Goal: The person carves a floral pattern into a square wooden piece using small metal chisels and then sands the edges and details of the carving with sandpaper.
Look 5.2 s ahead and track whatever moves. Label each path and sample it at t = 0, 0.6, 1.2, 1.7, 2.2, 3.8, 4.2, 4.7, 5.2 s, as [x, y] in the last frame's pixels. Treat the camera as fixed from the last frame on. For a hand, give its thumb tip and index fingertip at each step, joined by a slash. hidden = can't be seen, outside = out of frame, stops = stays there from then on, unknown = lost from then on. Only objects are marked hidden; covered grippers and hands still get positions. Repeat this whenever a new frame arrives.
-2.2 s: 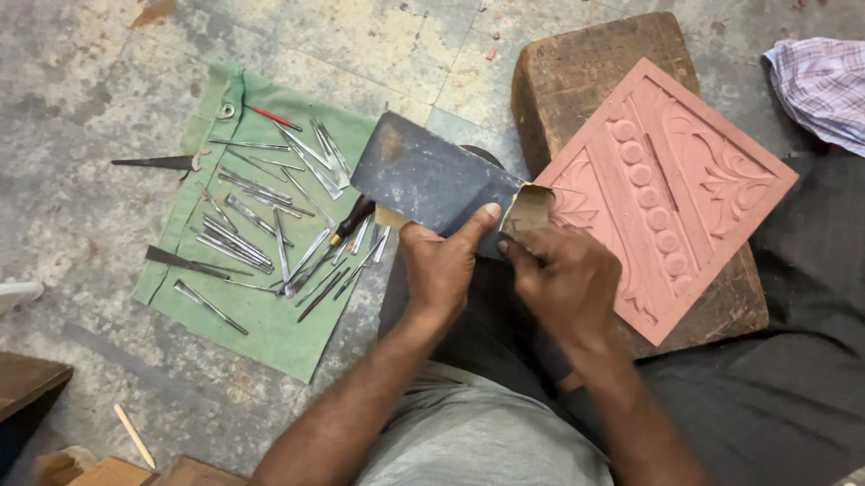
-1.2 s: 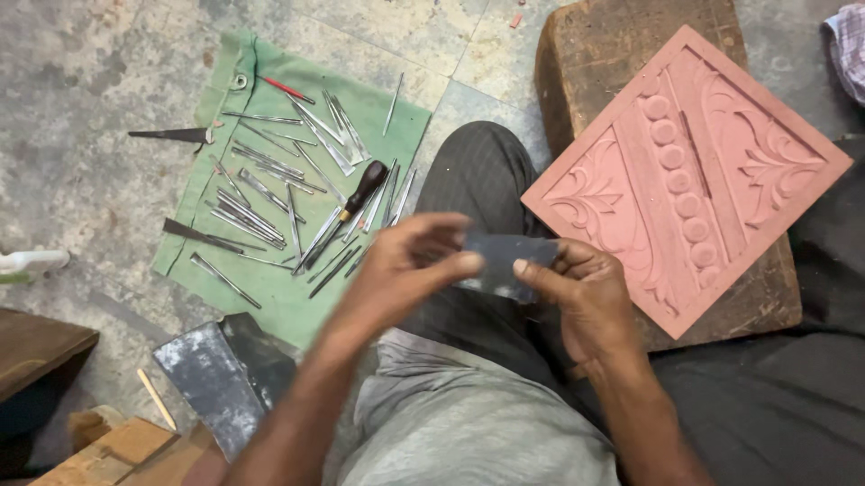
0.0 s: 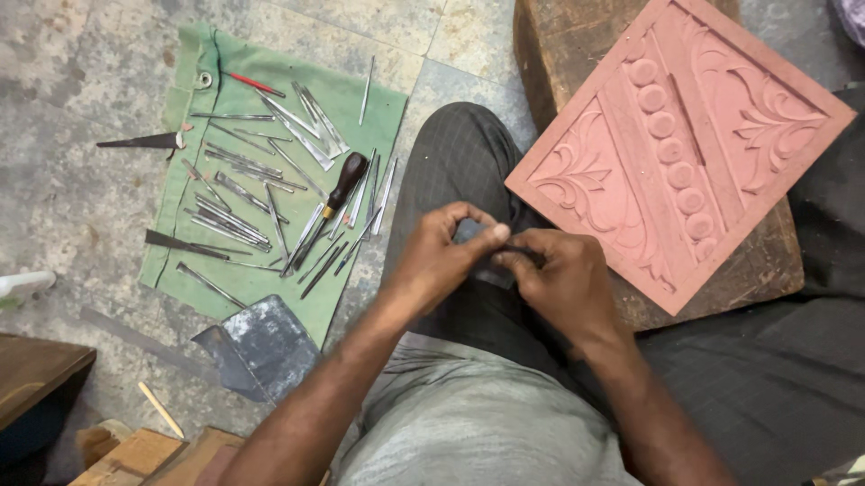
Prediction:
small folded sandpaper piece: [506, 251] [508, 254] [524, 245] [514, 247] [575, 263] [678, 255] [674, 245] [664, 229] [669, 272]
small dark grey sandpaper scrap: [470, 235] [478, 225] [316, 359] [271, 358] [271, 358] [271, 358] [271, 358] hidden hidden
left hand: [500, 229]/[494, 237] [492, 223]/[490, 235] [294, 356]/[281, 348] [470, 266]/[454, 248] [559, 259]/[566, 255] [598, 68]/[585, 87] [617, 76]/[573, 91] [615, 71]/[575, 112] [615, 69]/[574, 108]
right hand: [505, 250]/[506, 239] [498, 254]/[495, 247] [545, 244]/[521, 242] [531, 254]/[523, 249] [569, 273]/[575, 265] [669, 251]/[688, 250] [674, 240]/[692, 246] [667, 225]/[688, 237] [668, 250]/[692, 263]

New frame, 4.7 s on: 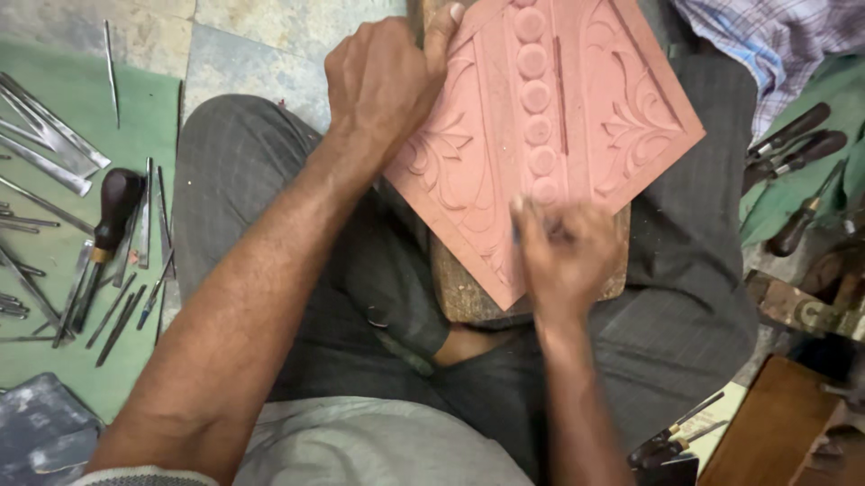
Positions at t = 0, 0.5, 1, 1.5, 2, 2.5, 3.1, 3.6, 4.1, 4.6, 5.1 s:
small folded sandpaper piece: [519, 220] [523, 271] [520, 253] [522, 178] [521, 240] [532, 279] [529, 213] [538, 275] [533, 263] [535, 165] [529, 198]
left hand: [455, 9]/[412, 59] [453, 6]/[410, 54] [450, 5]/[409, 51] [437, 1]/[411, 51] outside/[405, 55] outside/[406, 50] [431, 2]/[404, 53] outside/[399, 46] [428, 3]/[405, 50] outside/[414, 34] outside/[411, 24]
right hand: [521, 215]/[542, 230] [523, 245]/[545, 261] [521, 229]/[543, 238] [520, 193]/[541, 202] [522, 224]/[542, 236] [527, 250]/[549, 265] [528, 219]/[555, 237] [534, 254]/[554, 265] [532, 245]/[554, 260] [533, 170]/[556, 188] [532, 168]/[550, 181]

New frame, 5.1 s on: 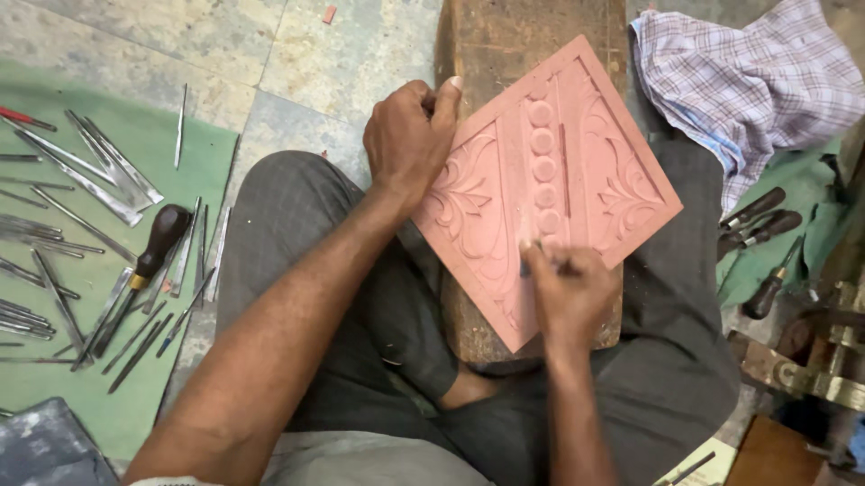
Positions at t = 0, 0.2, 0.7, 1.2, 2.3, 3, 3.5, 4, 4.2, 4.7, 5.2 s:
small folded sandpaper piece: [528, 259] [529, 205] [530, 258] [524, 227] [522, 268] [532, 325] [531, 290] [536, 277] [537, 338] [534, 291] [538, 281]
left hand: [456, 82]/[437, 112] [459, 87]/[440, 117] [458, 80]/[439, 110] [457, 84]/[437, 116] [449, 91]/[431, 116] [439, 101]/[422, 123] unknown
right hand: [532, 234]/[546, 245] [530, 208]/[544, 216] [529, 236]/[547, 245] [523, 225]/[537, 235] [520, 241]/[532, 249] [529, 304]/[548, 317] [534, 278]/[555, 285] [540, 277]/[559, 290] [536, 319]/[557, 335] [535, 283]/[559, 301] [539, 281]/[560, 296]

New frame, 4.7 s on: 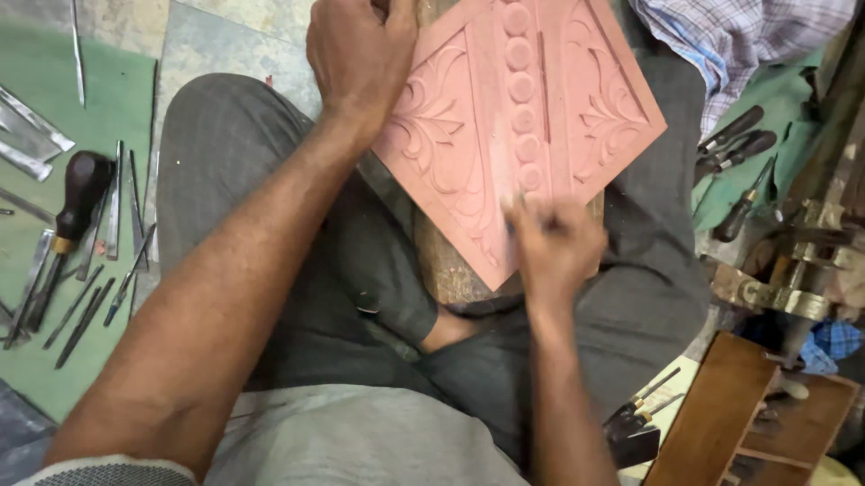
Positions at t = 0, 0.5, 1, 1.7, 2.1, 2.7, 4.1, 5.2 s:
small folded sandpaper piece: [514, 212] [518, 201] [514, 224] [511, 164] [512, 163] [522, 175] [486, 143] [483, 125]
left hand: outside/[394, 15] outside/[398, 14] outside/[385, 17] outside/[395, 15] outside/[394, 14] outside outside/[401, 4] outside/[397, 6]
right hand: [514, 203]/[539, 221] [520, 201]/[541, 217] [513, 210]/[538, 232] [510, 159]/[530, 173] [513, 150]/[529, 166] [522, 154]/[533, 168] [496, 163]/[496, 129] [494, 154]/[494, 120]

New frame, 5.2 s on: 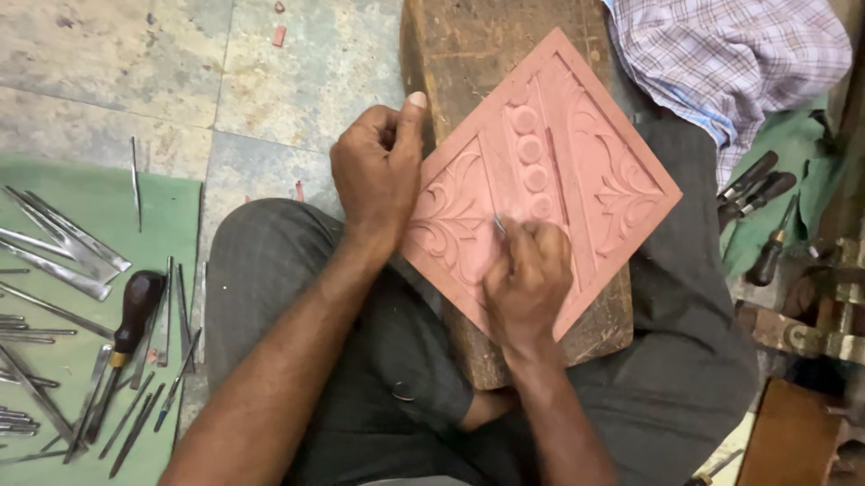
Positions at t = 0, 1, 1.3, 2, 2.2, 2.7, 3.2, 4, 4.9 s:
small folded sandpaper piece: [499, 225] [550, 209] [525, 185] [521, 200] [504, 181] [516, 180] [515, 190] [513, 208] [503, 165]
left hand: [418, 102]/[412, 141] [354, 91]/[363, 112] [371, 91]/[375, 114] [375, 88]/[378, 105] [373, 97]/[373, 113] [361, 83]/[365, 98] [324, 27]/[328, 52] [368, 75]/[373, 91] [374, 75]/[377, 89]
right hand: [512, 249]/[509, 222] [544, 214]/[555, 188] [522, 194]/[534, 187] [512, 208]/[533, 202] [499, 189]/[518, 187] [507, 186]/[533, 182] [293, 139]/[302, 147] [508, 208]/[525, 212] [497, 155]/[524, 173]

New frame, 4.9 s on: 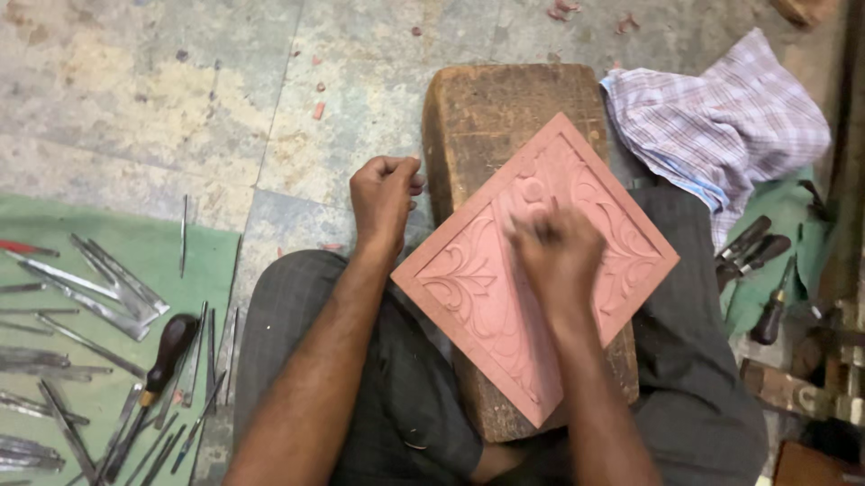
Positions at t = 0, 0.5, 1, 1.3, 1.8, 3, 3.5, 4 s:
small folded sandpaper piece: [518, 227] [517, 182] [520, 197] [519, 176] [529, 188] [538, 198] [539, 188] [531, 220]
right hand: [512, 219]/[536, 234] [509, 187]/[527, 187] [513, 194]/[533, 205] [516, 187]/[535, 193] [525, 191]/[547, 202] [541, 199]/[548, 196] [540, 188]/[543, 185] [527, 219]/[538, 219]

